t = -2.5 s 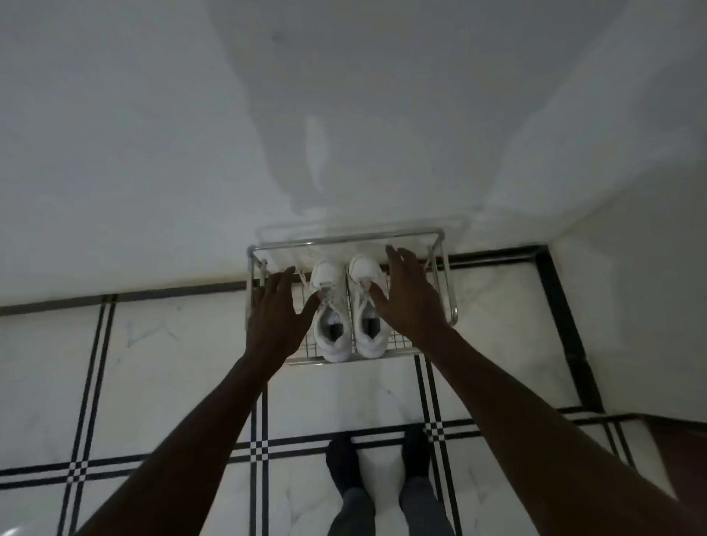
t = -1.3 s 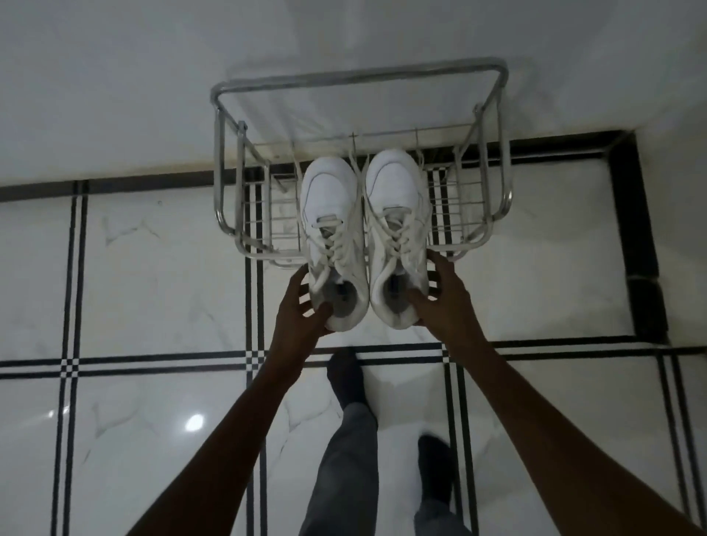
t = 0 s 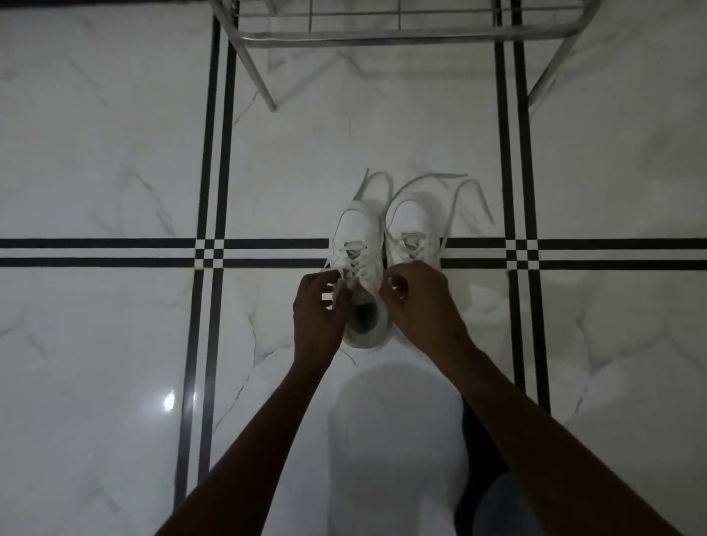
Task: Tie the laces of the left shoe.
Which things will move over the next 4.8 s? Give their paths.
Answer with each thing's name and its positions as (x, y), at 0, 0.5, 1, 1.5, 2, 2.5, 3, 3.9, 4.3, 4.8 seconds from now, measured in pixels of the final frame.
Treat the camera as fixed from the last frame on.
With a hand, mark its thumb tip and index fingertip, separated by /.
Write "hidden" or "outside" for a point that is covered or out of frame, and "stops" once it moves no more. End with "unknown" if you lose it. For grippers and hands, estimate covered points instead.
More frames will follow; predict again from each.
white lace-up sneaker: (360, 276) (355, 283) (346, 291) (338, 306) (335, 308) (338, 301) (343, 289) stops
left hand: (350, 281)/(342, 272) (337, 273)/(334, 277) (314, 281)/(317, 282) (290, 247)/(307, 245) (299, 237)/(330, 255) (296, 241)/(291, 243) (229, 287)/(216, 294) (301, 294)/(317, 281) (285, 306)/(305, 294) (299, 288)/(311, 285)
right hand: (383, 282)/(389, 282) (369, 264)/(367, 267) (371, 268)/(373, 266) (337, 245)/(331, 246) (331, 270)/(331, 271) (341, 254)/(348, 246) (418, 249)/(433, 245) (369, 278)/(362, 291) (375, 279)/(374, 284) (369, 278)/(369, 289)

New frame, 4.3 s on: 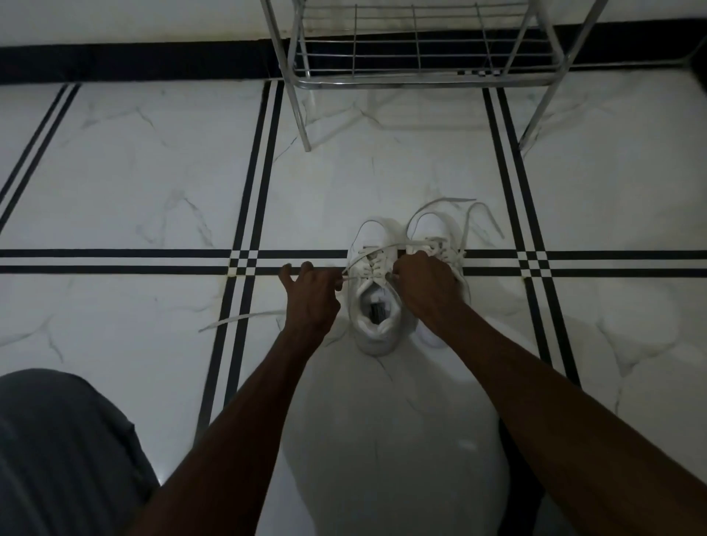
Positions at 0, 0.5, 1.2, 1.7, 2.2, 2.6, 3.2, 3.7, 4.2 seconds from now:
left hand: (317, 301)/(336, 291) (332, 283)/(344, 281) (332, 256)/(351, 269) (350, 241)/(362, 239) (365, 256)/(365, 242) (358, 258)/(337, 221) (349, 264)/(352, 225) (319, 289)/(327, 287) (314, 277)/(317, 280)
right hand: (404, 273)/(403, 280) (399, 271)/(399, 283) (397, 230)/(392, 248) (382, 248)/(369, 232) (370, 252)/(368, 250) (366, 243)/(367, 240) (371, 251)/(373, 247) (424, 266)/(429, 271) (430, 280)/(429, 278)

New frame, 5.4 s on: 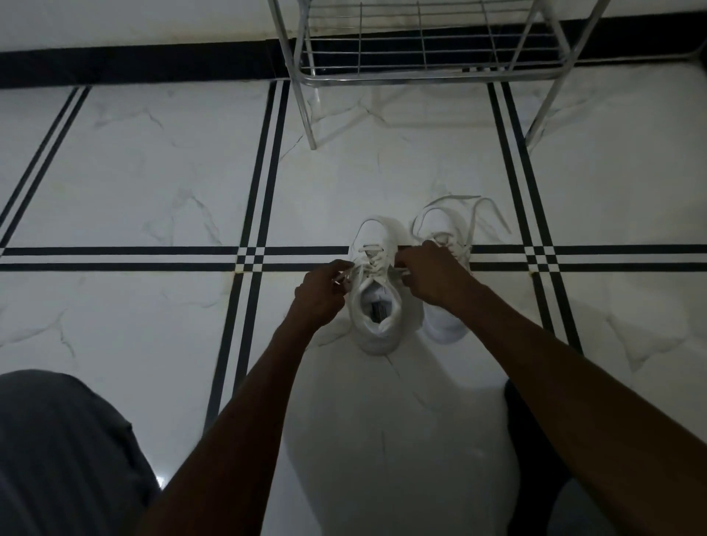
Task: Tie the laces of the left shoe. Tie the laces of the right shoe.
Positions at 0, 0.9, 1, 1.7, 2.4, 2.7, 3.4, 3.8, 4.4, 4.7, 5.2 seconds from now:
white lace-up sneaker: (374, 285) (372, 285) (372, 285) (334, 276) (343, 273) stops
white lace-up sneaker: (444, 274) (444, 274) (444, 274) (444, 274) (451, 272) (453, 274) (428, 280) stops
left hand: (343, 287)/(353, 269) (326, 296)/(336, 288) (336, 289)/(342, 288) (289, 252)/(317, 265) (446, 260)/(434, 263) (450, 258)/(446, 252) (410, 253)/(403, 255) (415, 249)/(402, 261) (420, 202)/(437, 234) (408, 200)/(430, 232) (390, 215)/(387, 237)
right hand: (408, 280)/(403, 273) (420, 279)/(414, 277) (416, 276)/(411, 272) (357, 279)/(353, 259) (482, 243)/(485, 262) (455, 253)/(460, 256) (448, 264)/(445, 255) (442, 258)/(444, 256) (424, 231)/(423, 245) (442, 239)/(442, 230) (441, 227)/(449, 223)

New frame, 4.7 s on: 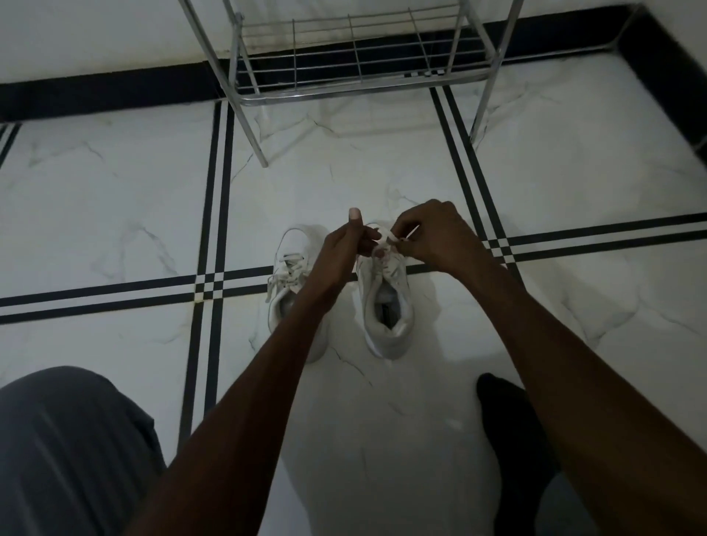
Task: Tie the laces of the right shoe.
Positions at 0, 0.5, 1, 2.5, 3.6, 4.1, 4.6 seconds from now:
left hand: (353, 211)/(381, 240) (340, 227)/(341, 249) (275, 258)/(264, 267) (350, 279)/(360, 284) (346, 254)/(339, 273) (367, 233)/(379, 245) (374, 238)/(373, 245)
right hand: (392, 246)/(391, 237) (389, 234)/(397, 229) (432, 252)/(437, 271) (407, 273)/(402, 270) (425, 231)/(417, 251) (400, 237)/(386, 229) (392, 242)/(398, 234)

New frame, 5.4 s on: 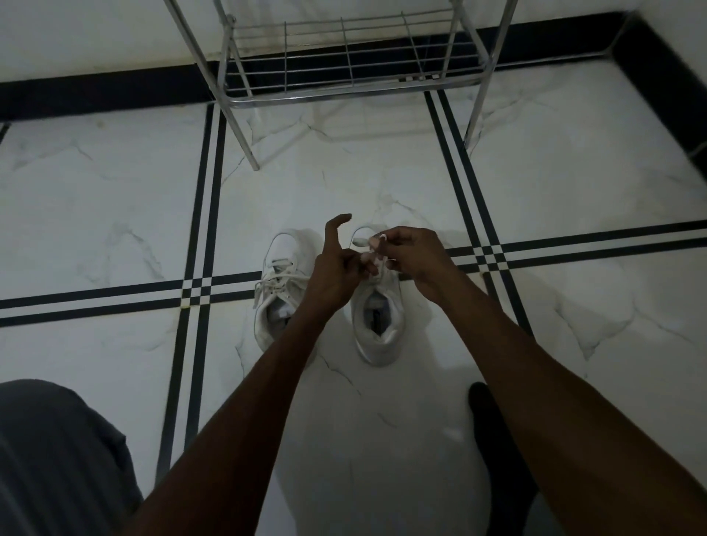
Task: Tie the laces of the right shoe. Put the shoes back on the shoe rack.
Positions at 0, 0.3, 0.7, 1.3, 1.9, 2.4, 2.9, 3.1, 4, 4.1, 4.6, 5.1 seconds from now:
white lace-up sneaker: (283, 298) (283, 298) (283, 298) (283, 298) (283, 298) (283, 298) (283, 298) (283, 298) (287, 301) (291, 300) (315, 251) outside
white lace-up sneaker: (377, 296) (375, 296) (376, 296) (374, 295) (373, 295) (375, 294) (375, 295) (375, 296) (353, 291) (347, 291) (369, 240) outside
left hand: (364, 255)/(350, 220) (359, 263)/(346, 236) (363, 261)/(367, 237) (317, 295)/(321, 290) (310, 300)/(316, 293) (345, 288)/(352, 290) (323, 306)/(332, 303) (324, 309)/(333, 306) (291, 320)/(273, 292) (293, 319)/(270, 288) (310, 272)/(286, 248) outside
right hand: (373, 243)/(374, 242) (375, 264)/(374, 256) (373, 252)/(375, 246) (419, 271)/(424, 277) (420, 270)/(426, 274) (398, 284)/(392, 279) (423, 299)/(414, 292) (423, 297)/(413, 294) (358, 309)/(370, 271) (352, 308)/(366, 271) (386, 269)/(385, 231) outside

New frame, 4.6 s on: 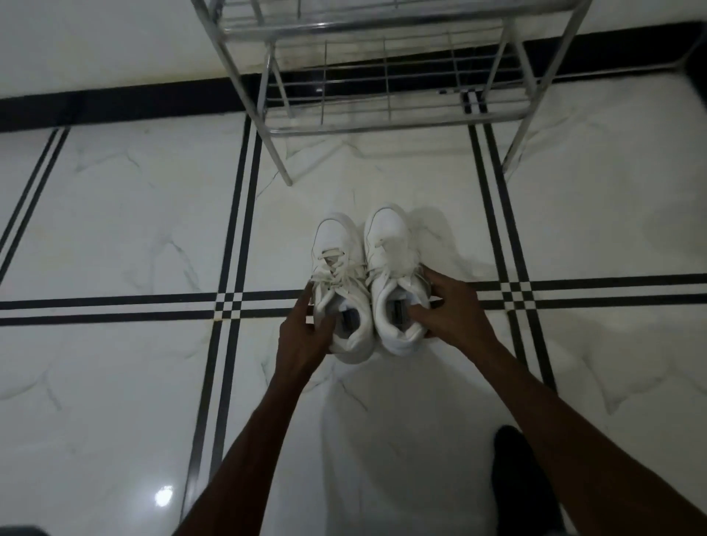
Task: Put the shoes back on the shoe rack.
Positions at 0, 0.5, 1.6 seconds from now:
white lace-up sneaker: (341, 287) outside outside
white lace-up sneaker: (395, 280) outside outside
left hand: (336, 311)/(314, 279) (377, 17)/outside outside
right hand: (410, 311)/(412, 270) outside outside

